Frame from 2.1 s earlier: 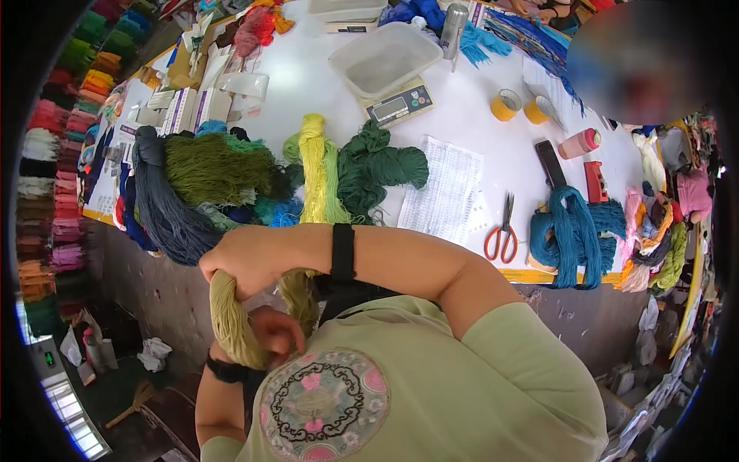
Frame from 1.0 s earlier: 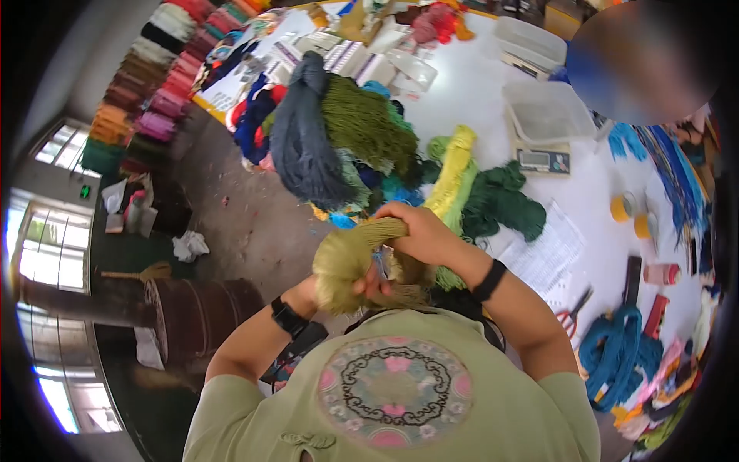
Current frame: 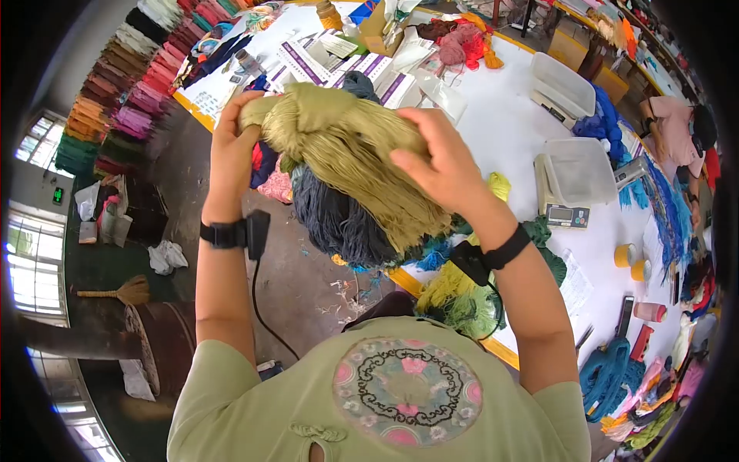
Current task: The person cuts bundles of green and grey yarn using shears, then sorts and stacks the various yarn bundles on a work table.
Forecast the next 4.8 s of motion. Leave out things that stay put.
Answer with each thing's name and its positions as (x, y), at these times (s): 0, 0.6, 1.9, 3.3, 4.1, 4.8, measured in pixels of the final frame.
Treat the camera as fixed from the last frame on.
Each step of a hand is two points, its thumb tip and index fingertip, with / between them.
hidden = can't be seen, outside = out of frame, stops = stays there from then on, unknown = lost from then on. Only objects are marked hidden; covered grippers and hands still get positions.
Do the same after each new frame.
khaki-green yarn bundle: (346, 150) (372, 167) (387, 180) stops
yellow yarn bundle: (471, 240) (471, 240) (488, 235) (339, 114) stops
light green yarn bundle: (476, 303) (476, 303) (476, 303) (498, 244) (208, 109) (345, 126)
left hand: (265, 132)/(262, 97) (335, 140)/(326, 109) (478, 229)/(484, 216) (454, 276)/(459, 247) (283, 109)/(275, 87) (478, 247)/(475, 243)
right hand: (403, 152)/(407, 125) (489, 245)/(507, 234) (526, 360)/(527, 357) (510, 229)/(529, 217) (490, 314)/(492, 307) (529, 277)/(535, 276)

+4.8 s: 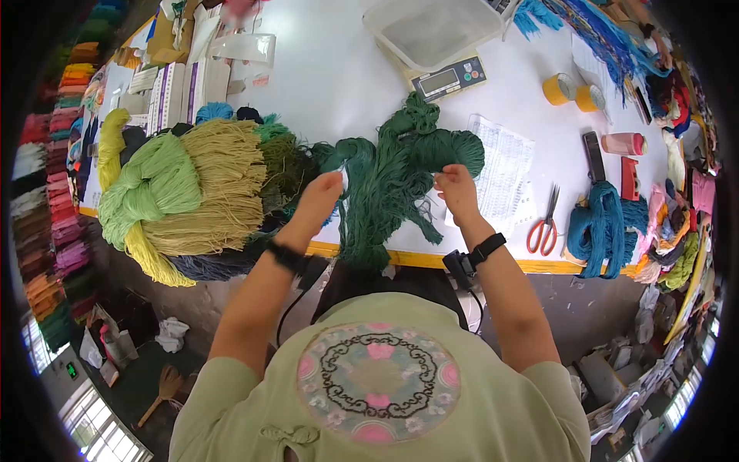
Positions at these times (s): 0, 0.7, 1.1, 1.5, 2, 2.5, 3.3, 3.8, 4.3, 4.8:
dark green yarn bundle: (395, 176) (421, 157) (412, 142) (296, 194) (163, 249) (178, 272) (116, 314) (240, 324) (277, 297) (88, 295)
left hand: (343, 183)/(343, 178) (412, 173)/(413, 146) (376, 204)/(358, 146) (260, 274)/(227, 198) (168, 337)/(136, 279) (144, 307)/(153, 274) (107, 334)/(100, 307) (225, 349)/(228, 331) (268, 322)/(271, 307) (107, 337)/(89, 341)
right hand: (432, 177)/(444, 169) (432, 162)/(451, 142) (436, 186)/(466, 128) (332, 250)/(322, 119) (196, 334)/(122, 230) (274, 317)/(236, 307) (403, 243)/(399, 230) (382, 244)/(377, 233) (383, 253)/(377, 243) (373, 257)/(370, 245)

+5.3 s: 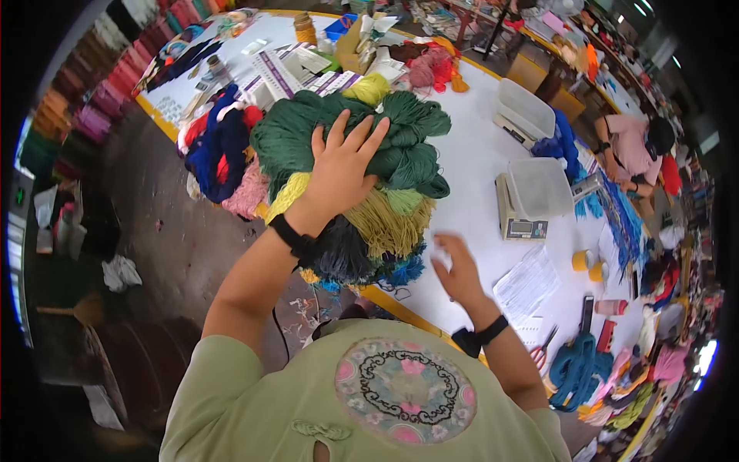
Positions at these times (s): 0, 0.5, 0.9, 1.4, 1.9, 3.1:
dark green yarn bundle: (352, 139) (339, 165) (350, 178) (355, 168) (346, 163) hidden
left hand: (370, 178)/(388, 122) (316, 141)/(310, 118) (314, 157)/(311, 135) (303, 148)/(302, 126) (274, 141)/(259, 117) (437, 376)/(433, 373)
right hand: (436, 260)/(438, 237) (348, 140)/(353, 122) (345, 157)/(351, 139) (340, 157)/(353, 132) (497, 308)/(510, 295) (592, 379)/(591, 382)

